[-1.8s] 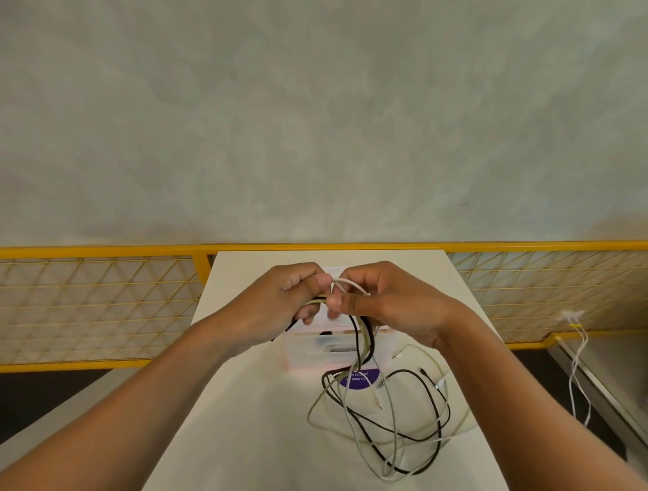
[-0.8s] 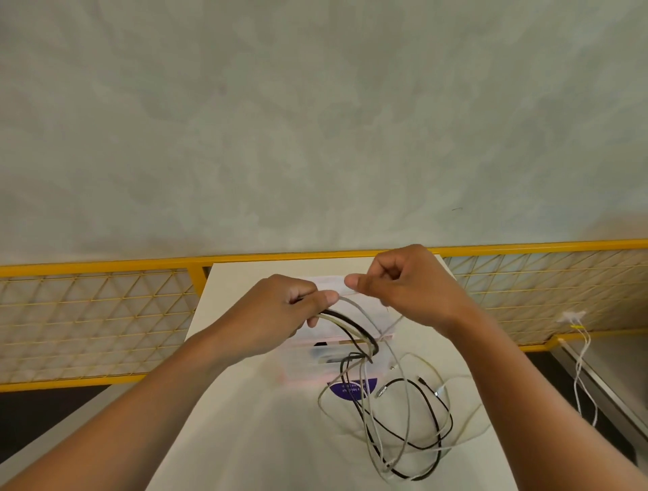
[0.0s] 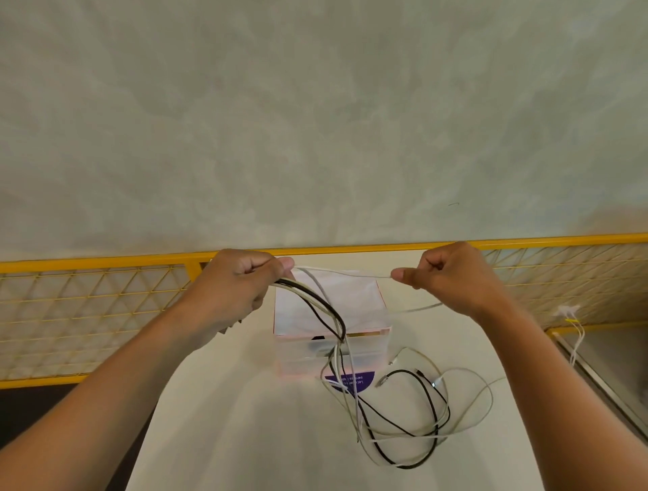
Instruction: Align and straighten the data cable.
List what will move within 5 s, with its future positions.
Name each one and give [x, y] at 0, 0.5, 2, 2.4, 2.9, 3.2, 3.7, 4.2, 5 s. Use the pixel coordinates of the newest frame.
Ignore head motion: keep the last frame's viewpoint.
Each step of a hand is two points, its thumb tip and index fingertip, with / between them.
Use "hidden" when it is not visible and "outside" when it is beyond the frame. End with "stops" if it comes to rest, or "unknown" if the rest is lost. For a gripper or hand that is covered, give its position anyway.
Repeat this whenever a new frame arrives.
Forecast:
bundle of black, white and beige data cables: [340, 346] [358, 347] [348, 363] [352, 371] [343, 373] [333, 373] [336, 374] [358, 368] [360, 369]
left hand: [289, 252]/[294, 277] [281, 247]/[287, 271] [306, 256]/[310, 286] [322, 265]/[324, 296] [311, 274]/[312, 306] [300, 272]/[301, 303] [295, 266]/[294, 296] [283, 257]/[286, 287] [294, 258]/[300, 287]
right hand: [392, 271]/[432, 288] [399, 290]/[426, 309] [380, 334]/[381, 299] [318, 278]/[318, 294] [355, 290]/[362, 308] [384, 300]/[392, 315] [395, 303]/[408, 316] [405, 314]/[435, 334] [413, 333]/[431, 358]

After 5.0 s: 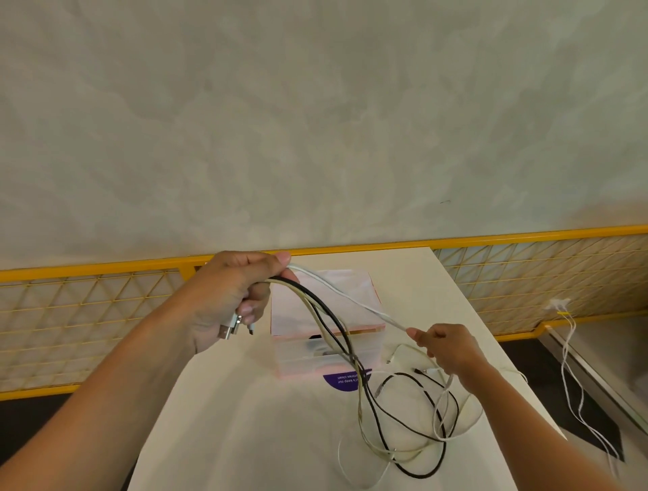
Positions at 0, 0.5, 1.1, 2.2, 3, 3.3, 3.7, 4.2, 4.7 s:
bundle of black, white and beige data cables: [356, 364] [349, 360] [349, 366] [370, 337] [360, 338] [361, 336] [361, 344] [349, 337] [336, 351]
left hand: [289, 257]/[295, 285] [309, 251]/[317, 283] [312, 258]/[306, 296] [305, 267]/[307, 288] [302, 270]/[300, 289] [297, 261]/[298, 281] [290, 248]/[293, 266] [292, 233]/[295, 250] [302, 257]/[306, 276]
right hand: [408, 329]/[426, 352] [381, 287]/[378, 288] [326, 291]/[327, 293] [349, 291]/[376, 307] [390, 325]/[417, 340] [396, 342]/[423, 354] [404, 360]/[429, 379] [382, 367]/[382, 373] [321, 281]/[304, 270]

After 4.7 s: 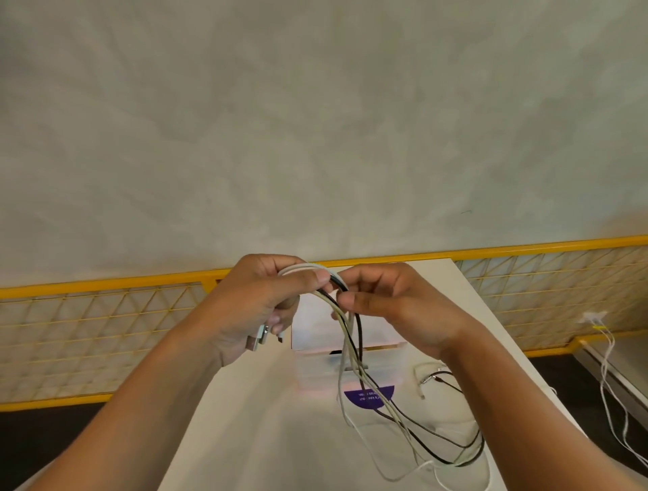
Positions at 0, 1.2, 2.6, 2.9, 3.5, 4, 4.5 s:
bundle of black, white and beige data cables: [360, 371] [362, 378] [389, 359] [388, 368] [370, 365] [370, 363] [373, 360]
left hand: [325, 276]/[329, 294] [329, 286]/[353, 293] [316, 290]/[313, 310] [313, 284]/[310, 306] [301, 264]/[303, 285] stops
right hand: [343, 299]/[326, 287] [340, 303]/[322, 295] [380, 321]/[407, 335] [390, 327]/[413, 344] [408, 357]/[412, 374] [413, 367]/[423, 387] [411, 372]/[433, 391]

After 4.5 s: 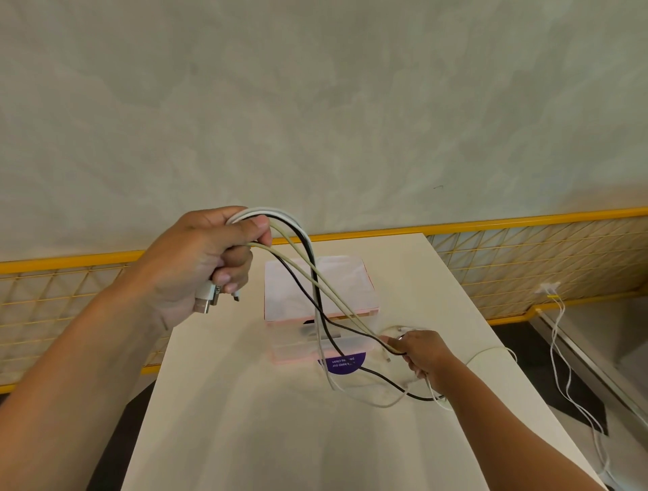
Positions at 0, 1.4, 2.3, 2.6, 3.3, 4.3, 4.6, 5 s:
bundle of black, white and beige data cables: [342, 324] [327, 327] [332, 339] [342, 340] [341, 327] [342, 318] [345, 316] [346, 309]
left hand: [266, 221]/[267, 244] [291, 250]/[294, 273] [305, 248]/[302, 276] [303, 248]/[297, 274] [287, 229]/[283, 253] [280, 218]/[278, 239] [279, 216]/[277, 237] [274, 214]/[271, 236]
right hand: [381, 337]/[400, 353] [309, 260]/[308, 264] [317, 254]/[311, 269] [327, 260]/[330, 273] [361, 293]/[362, 303] [396, 349]/[386, 355] [406, 364]/[396, 368] [400, 365]/[395, 371]

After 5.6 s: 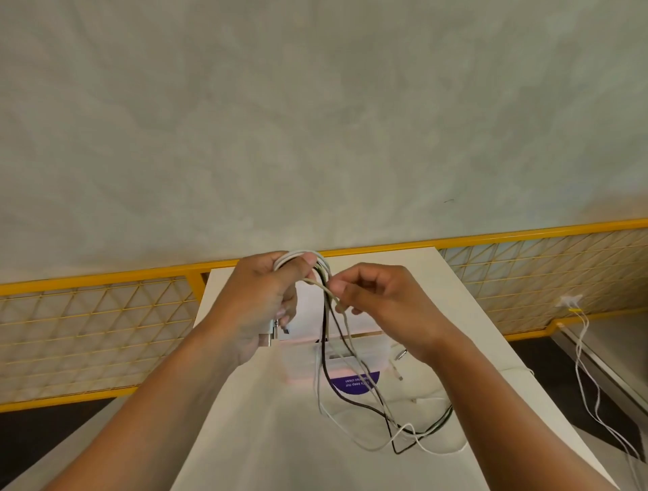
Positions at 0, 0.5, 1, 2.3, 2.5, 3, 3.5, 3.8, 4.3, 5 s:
bundle of black, white and beige data cables: [344, 344] [341, 359] [351, 355] [344, 330] [342, 335] [343, 338] [343, 335] [343, 336] [349, 340] [356, 344]
left hand: [312, 256]/[311, 280] [317, 259]/[309, 304] [311, 259]/[293, 292] [294, 235]/[288, 262] [298, 241]/[290, 267] [295, 241]/[288, 267] [286, 235]/[281, 259] [282, 233]/[277, 258] [294, 242]/[289, 269] [306, 260]/[294, 309]
right hand: [335, 281]/[328, 289] [309, 282]/[316, 296] [327, 278]/[331, 298] [355, 320]/[374, 334] [357, 332]/[373, 345] [357, 333]/[369, 349] [371, 353]/[388, 373] [380, 369]/[389, 386] [374, 364]/[365, 366] [313, 275]/[314, 313]

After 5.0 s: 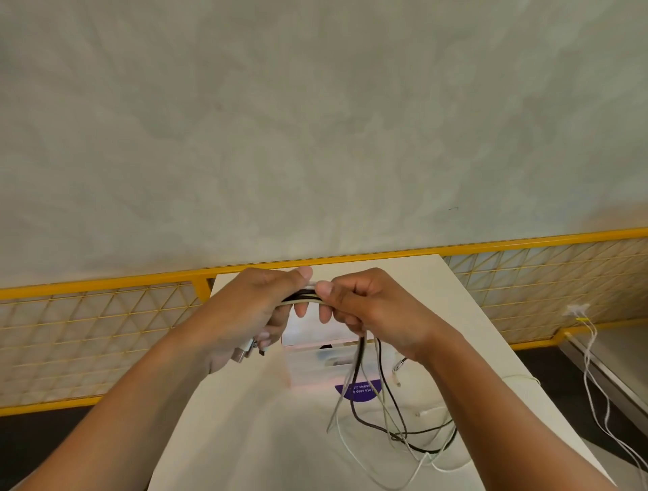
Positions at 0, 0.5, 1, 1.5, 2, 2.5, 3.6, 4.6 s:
bundle of black, white and beige data cables: [361, 349] [392, 344] [370, 321] [361, 323] [364, 324] [350, 339] stops
left hand: [313, 266]/[301, 314] [308, 293]/[287, 331] [289, 314]/[268, 352] [276, 341]/[265, 380] [327, 307]/[336, 362] [332, 317]/[306, 349] [322, 325]/[308, 354] [299, 333]/[271, 362]
right hand: [319, 281]/[320, 318] [340, 305]/[341, 319] [367, 314]/[366, 316] [372, 311]/[371, 314] [341, 315]/[339, 319] [346, 327]/[365, 351] [328, 328]/[327, 352] [376, 334]/[380, 345]

